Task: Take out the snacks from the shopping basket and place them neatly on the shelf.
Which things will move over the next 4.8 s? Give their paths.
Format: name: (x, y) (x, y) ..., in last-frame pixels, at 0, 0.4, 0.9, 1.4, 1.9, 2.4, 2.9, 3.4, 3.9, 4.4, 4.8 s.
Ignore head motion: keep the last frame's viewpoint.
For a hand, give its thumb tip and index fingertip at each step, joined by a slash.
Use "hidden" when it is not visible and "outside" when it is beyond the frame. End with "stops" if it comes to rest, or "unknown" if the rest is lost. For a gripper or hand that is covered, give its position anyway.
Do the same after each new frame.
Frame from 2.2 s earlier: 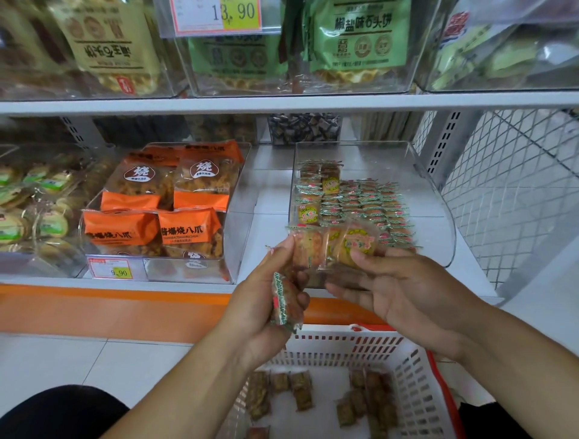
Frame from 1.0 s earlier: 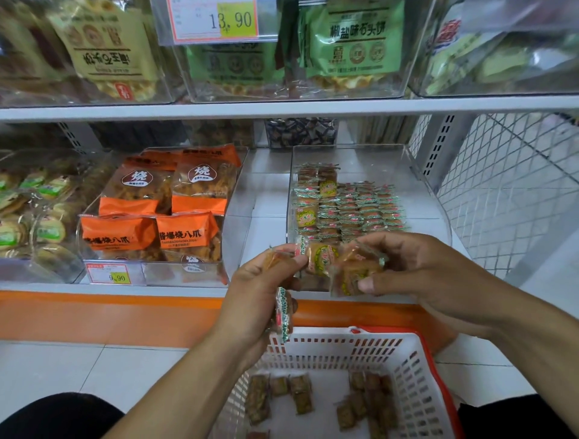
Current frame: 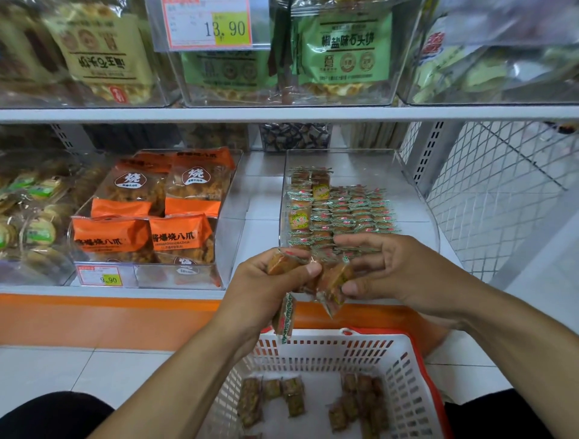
bunch of small wrapped snacks: (331, 279) (339, 246) (322, 195) (318, 193) (318, 196) stops
bunch of small wrapped snacks: (283, 291) (295, 266) (293, 251) (290, 249) (294, 256) (284, 245) (307, 237) (303, 238) (301, 242) (317, 237) (315, 244)
left hand: (317, 270)/(313, 261) (324, 233)/(318, 234) (316, 219)/(318, 216) (311, 215)/(311, 209) (309, 215)/(317, 227) (263, 193)/(301, 210) (306, 248)/(312, 229) (300, 244)/(296, 230) (302, 254)/(296, 231) (291, 250)/(291, 227) (295, 240)/(311, 239)
right hand: (349, 296)/(333, 244) (345, 262)/(335, 230) (320, 198)/(325, 172) (326, 210)/(318, 176) (325, 208)/(318, 175) (264, 296)/(275, 231) (328, 241)/(333, 221) (336, 246)/(328, 227) (326, 250)/(332, 231) (345, 235)/(333, 216) (336, 241)/(327, 226)

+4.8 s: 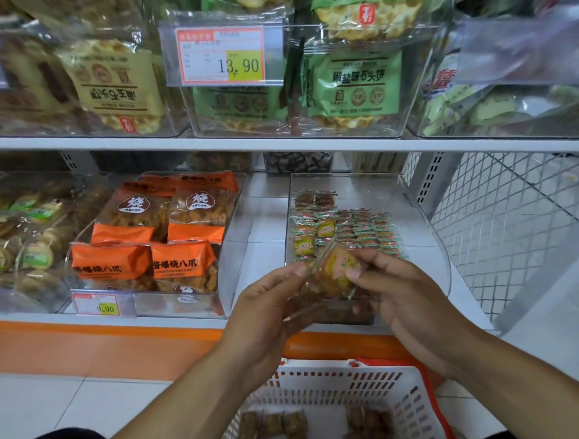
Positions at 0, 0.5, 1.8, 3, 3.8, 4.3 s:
bunch of small wrapped snacks: (324, 276) (332, 270) (317, 298) (330, 235) (327, 239) (327, 240)
left hand: (304, 271)/(319, 269) (298, 271)/(308, 272) (315, 279)/(311, 270) (335, 271)/(321, 236) (339, 277)/(321, 244) (347, 275)/(335, 255)
right hand: (346, 273)/(336, 257) (363, 267)/(373, 243) (321, 319)/(323, 268) (339, 238)/(331, 211) (333, 246)/(325, 219) (333, 247)/(332, 215)

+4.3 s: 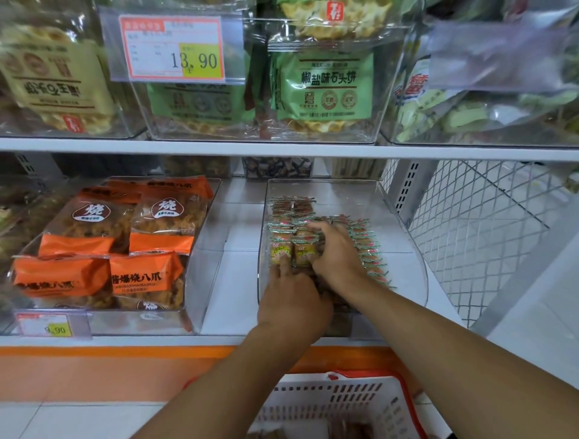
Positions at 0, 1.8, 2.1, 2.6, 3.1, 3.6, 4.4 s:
bunch of small wrapped snacks: hidden outside outside outside outside outside (304, 317)
bunch of small wrapped snacks: hidden outside outside outside outside outside (242, 279)
left hand: (324, 285)/(312, 265) outside outside outside outside (281, 417)/(292, 423) (233, 253)/(249, 267)
right hand: (311, 256)/(309, 222) outside outside outside outside outside (292, 309)/(302, 292)

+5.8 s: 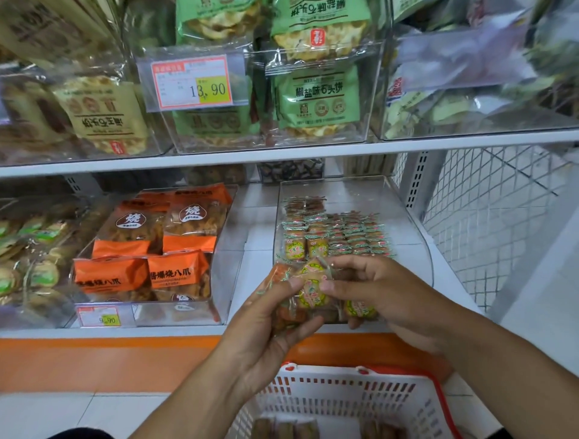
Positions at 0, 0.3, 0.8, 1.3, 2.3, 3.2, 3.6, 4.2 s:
bunch of small wrapped snacks: (344, 297) (344, 262) (316, 279) (309, 280) (318, 279) (321, 271) (342, 242) (336, 211)
bunch of small wrapped snacks: (295, 291) (276, 273) (265, 275) (266, 287) (268, 304) (290, 290) (292, 257) (311, 270)
left hand: (308, 286)/(314, 273) (279, 260)/(286, 257) (277, 262)/(278, 254) (280, 259)/(294, 253) (287, 254)/(302, 260) (307, 261)/(319, 262) (310, 240)/(314, 246) (331, 251)/(332, 248)
right hand: (320, 292)/(316, 267) (350, 279)/(330, 243) (323, 281)/(308, 269) (314, 293)/(305, 270) (332, 295)/(312, 269) (333, 279)/(318, 248) (335, 257)/(343, 229) (336, 215)/(338, 190)

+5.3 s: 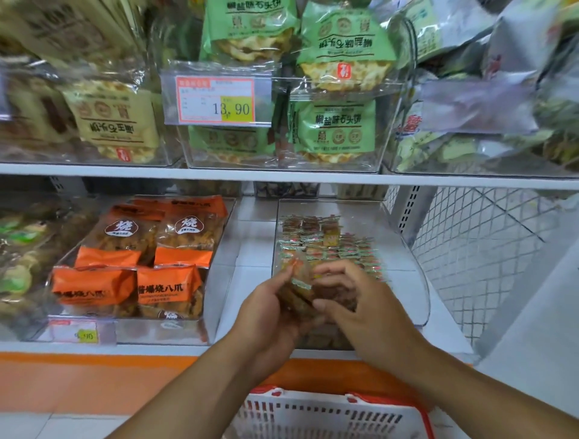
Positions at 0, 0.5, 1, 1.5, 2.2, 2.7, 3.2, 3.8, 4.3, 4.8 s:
bunch of small wrapped snacks: (299, 290) (306, 285) (304, 275) (309, 279) (296, 283) (304, 281) (306, 289) (307, 291) (310, 308) (307, 290)
left hand: (296, 267)/(317, 269) (296, 261)/(324, 266) (305, 306)/(298, 274) (319, 296)/(302, 263) (300, 292)/(301, 266) (295, 287)/(285, 260) (290, 266)/(293, 265) (295, 289)/(292, 267) (289, 282)/(305, 275) (293, 288)/(289, 259)
right hand: (314, 299)/(313, 274) (314, 304)/(316, 262) (336, 274)/(332, 252) (330, 284)/(344, 250) (323, 311)/(313, 278) (337, 283)/(338, 246) (329, 290)/(330, 260) (332, 296)/(325, 267) (330, 326)/(317, 287) (330, 308)/(316, 293)

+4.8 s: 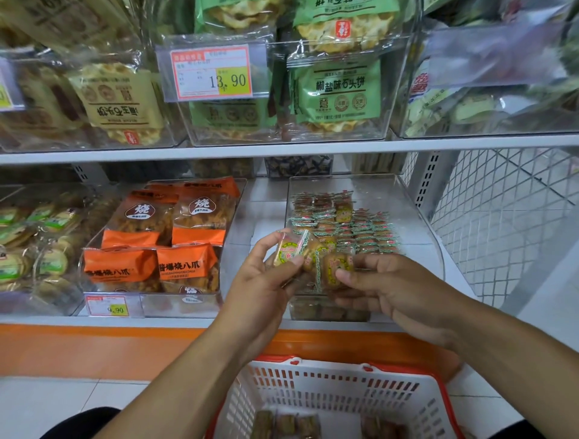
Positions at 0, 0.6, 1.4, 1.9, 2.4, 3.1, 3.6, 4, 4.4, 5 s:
bunch of small wrapped snacks: (317, 262) (317, 287) (326, 287) (339, 279) (353, 220) (343, 223) (346, 222) (346, 229) (346, 229) hidden
left hand: (302, 260)/(298, 233) (294, 247)/(311, 251) (314, 251)/(330, 264) (323, 246)/(330, 261) (348, 271)/(342, 249) (359, 274)/(338, 243) (361, 275)/(339, 247) (354, 300)/(345, 303) outside/(303, 423) outside/(313, 414)
right hand: (338, 278)/(326, 266) (339, 316)/(323, 268) (335, 316)/(332, 282) (334, 305)/(328, 257) (359, 228)/(354, 207) (349, 230)/(340, 199) (347, 230)/(352, 198) (385, 242)/(369, 241) outside/(376, 421) outside/(359, 418)

